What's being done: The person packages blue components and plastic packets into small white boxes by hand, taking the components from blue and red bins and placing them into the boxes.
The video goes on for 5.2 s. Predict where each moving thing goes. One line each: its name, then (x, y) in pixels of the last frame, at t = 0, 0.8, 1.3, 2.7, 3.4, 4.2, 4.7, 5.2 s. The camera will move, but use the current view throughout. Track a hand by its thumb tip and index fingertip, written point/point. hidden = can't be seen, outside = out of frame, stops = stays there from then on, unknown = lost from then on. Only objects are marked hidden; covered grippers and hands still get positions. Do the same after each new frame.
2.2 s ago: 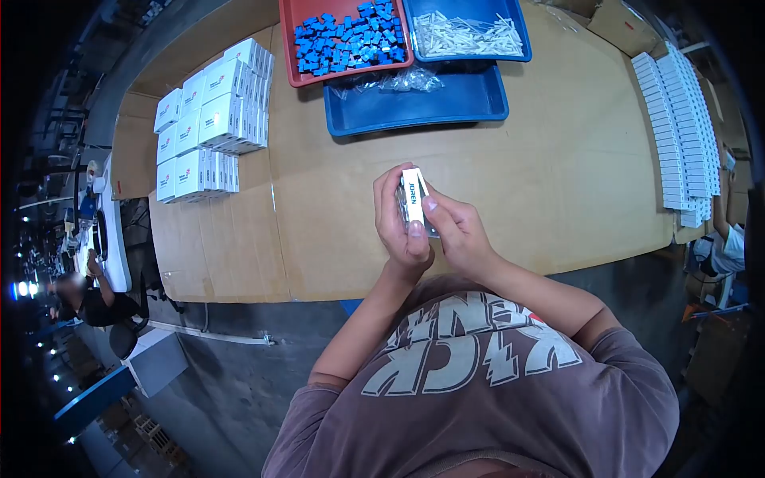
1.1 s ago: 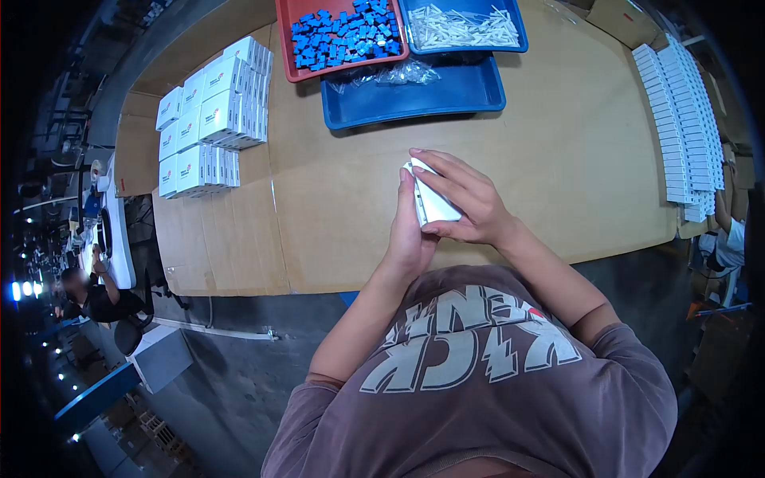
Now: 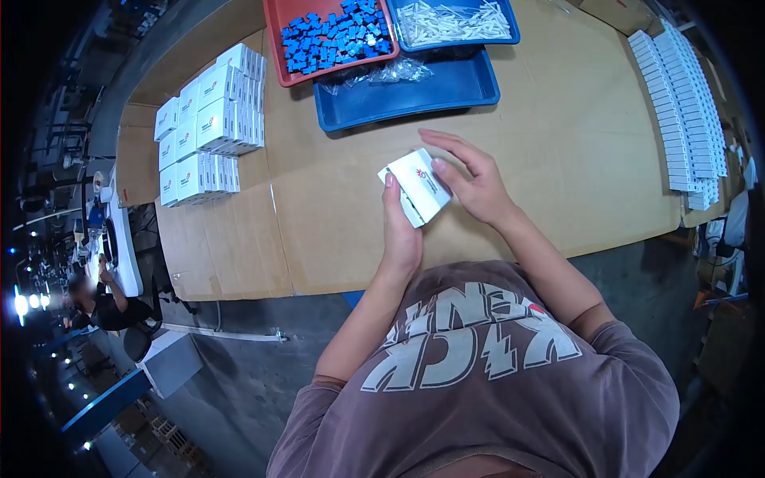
white square switch base: (409, 194) (393, 180) (410, 195) (415, 179) (398, 192) (407, 176) (392, 183) (402, 175)
white square cover plate: (422, 183) (408, 182) (424, 199) (424, 184) (412, 194) (454, 169) (460, 161) (461, 168)
left hand: (386, 177)/(413, 156) (393, 193)/(376, 150) (362, 182)/(419, 151) (430, 198)/(389, 148) (403, 207)/(385, 157) (384, 179)/(378, 151) (407, 213)/(409, 188) (422, 226)/(420, 196)
right hand: (434, 170)/(425, 141) (419, 178)/(405, 159) (439, 155)/(419, 164) (432, 170)/(414, 169) (406, 192)/(392, 173) (459, 164)/(451, 149) (464, 175)/(462, 149) (452, 207)/(451, 181)

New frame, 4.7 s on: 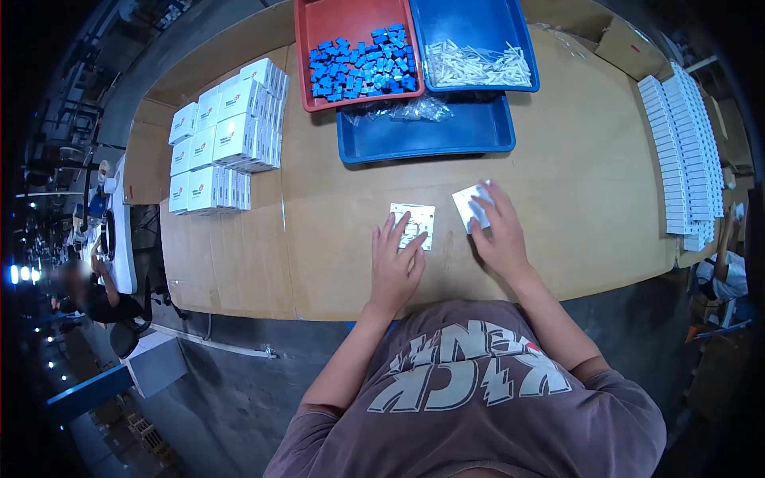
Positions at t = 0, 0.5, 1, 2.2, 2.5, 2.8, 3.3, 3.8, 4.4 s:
small clear zip bag: hidden hidden hidden (497, 105) (463, 168) (444, 193) (436, 195) (437, 192) (439, 189)
left hand: (418, 252)/(422, 228) (431, 265)/(432, 237) (435, 252)/(429, 223) (420, 244)/(415, 225) (445, 210)/(438, 194) (431, 199)/(431, 197) (424, 204)/(429, 204) (439, 208)/(440, 203) (442, 211)/(439, 203)
right hand: (476, 220)/(477, 195) (462, 250)/(462, 224) (439, 150)/(441, 133) (513, 107)/(512, 102) (486, 169)/(483, 157) (493, 177)/(492, 161) (469, 180)/(455, 183) (474, 179)/(479, 167) (448, 208)/(447, 198)

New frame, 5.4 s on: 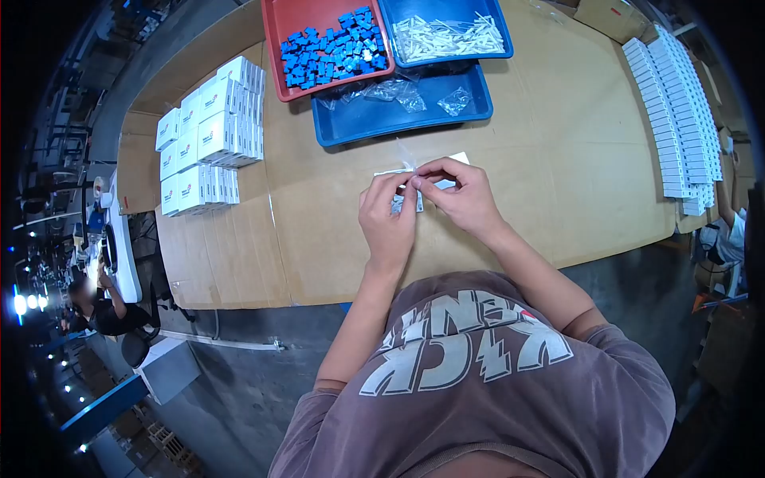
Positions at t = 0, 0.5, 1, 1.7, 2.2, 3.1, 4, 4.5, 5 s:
small clear zip bag: (409, 161) (410, 166) (406, 179) (418, 196) (418, 194) (430, 211) (428, 224) (420, 202) (422, 206)
small metal screw: hidden hidden hidden hidden hidden hidden hidden (444, 156) (422, 190)
left hand: (411, 184)/(409, 177) (412, 185)/(406, 185) (387, 173)/(400, 176) (429, 214)/(415, 180) (430, 208)/(416, 179) (428, 203)/(442, 209) (413, 209)/(441, 217) (401, 186)/(436, 191) (407, 188)/(434, 194)
right hand: (418, 181)/(417, 173) (425, 173)/(427, 165) (424, 183)/(420, 168) (427, 190)/(414, 186) (435, 182)/(428, 174) (458, 54)/(454, 54) (443, 15)/(443, 10) (448, 155)/(446, 148) (429, 190)/(424, 191)

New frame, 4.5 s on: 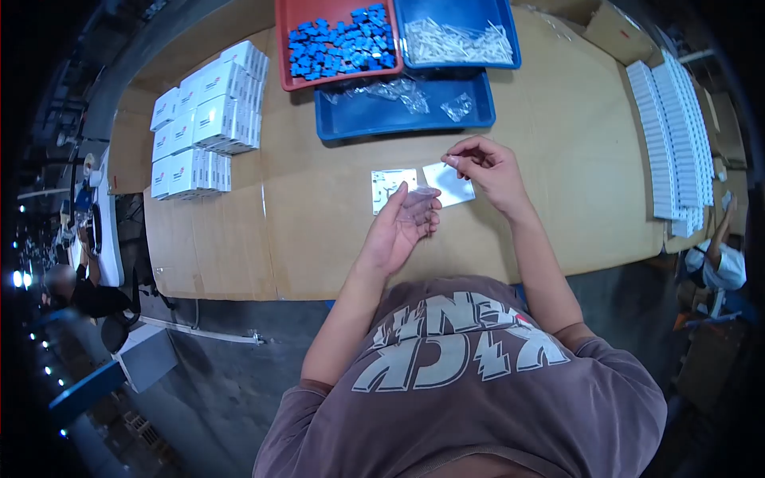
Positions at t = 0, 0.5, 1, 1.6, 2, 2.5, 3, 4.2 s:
small clear zip bag: (418, 204) (420, 208) (416, 216) (412, 219) (406, 221) (411, 210) (423, 204) (420, 212)
small metal screw: (446, 160) (422, 192) hidden hidden hidden hidden hidden hidden
white plastic wall plug: hidden hidden hidden hidden hidden (469, 85) (426, 190) (418, 217)
left hand: (400, 186)/(435, 194) (406, 189)/(433, 197) (406, 193)/(430, 198) (395, 203)/(426, 208) (390, 204)/(422, 209) (392, 194)/(423, 197) (407, 190)/(432, 193) (407, 197)/(426, 196)
right hand: (450, 160)/(449, 152) (430, 193)/(424, 193) (409, 199)/(410, 211) (450, 26)/(447, 21) (430, 16)/(430, 10) (474, 84)/(468, 79) (436, 193)/(431, 185) (419, 195)/(413, 200)

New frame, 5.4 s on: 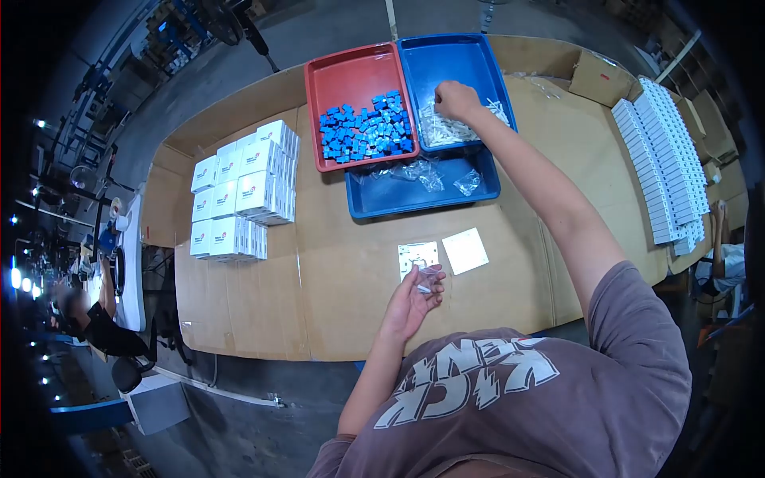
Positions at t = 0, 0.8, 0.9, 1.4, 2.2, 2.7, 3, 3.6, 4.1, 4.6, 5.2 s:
right hand: (442, 106)/(441, 102) (465, 139)/(465, 141) (465, 183)/(463, 183) (442, 254)/(438, 248) (429, 267)/(424, 271) (428, 273)/(423, 275) (457, 153)/(454, 155) (451, 106)/(450, 99) (450, 110)/(450, 103) (462, 84)/(460, 88) (458, 107)/(455, 106)

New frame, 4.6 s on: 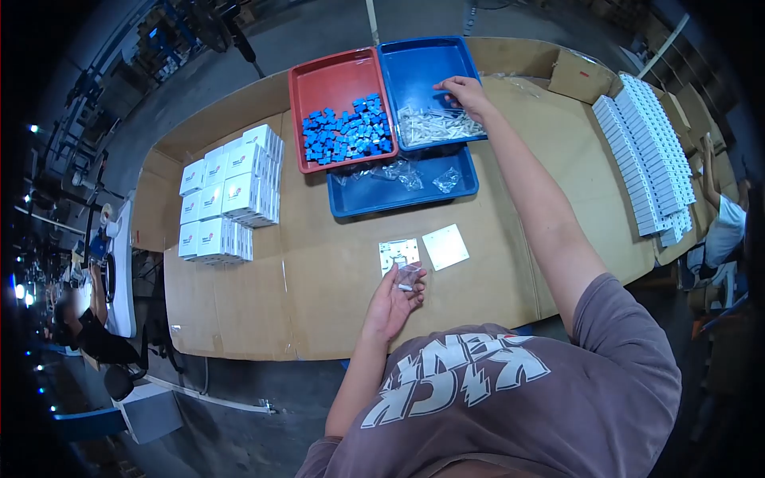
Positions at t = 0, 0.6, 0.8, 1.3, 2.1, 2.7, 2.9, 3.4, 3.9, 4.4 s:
white plastic wall plug: hidden hidden hidden hidden hidden (451, 113) (470, 121) (415, 245) (407, 268) (408, 270)
right hand: (439, 85)/(437, 89) (436, 108)/(433, 107) (439, 101)/(436, 100) (438, 202)/(437, 197) (458, 127)/(457, 126) (445, 113)/(440, 105) (454, 120)/(449, 110) (420, 245)/(418, 237) (414, 259)/(412, 263) (425, 180)/(422, 178)

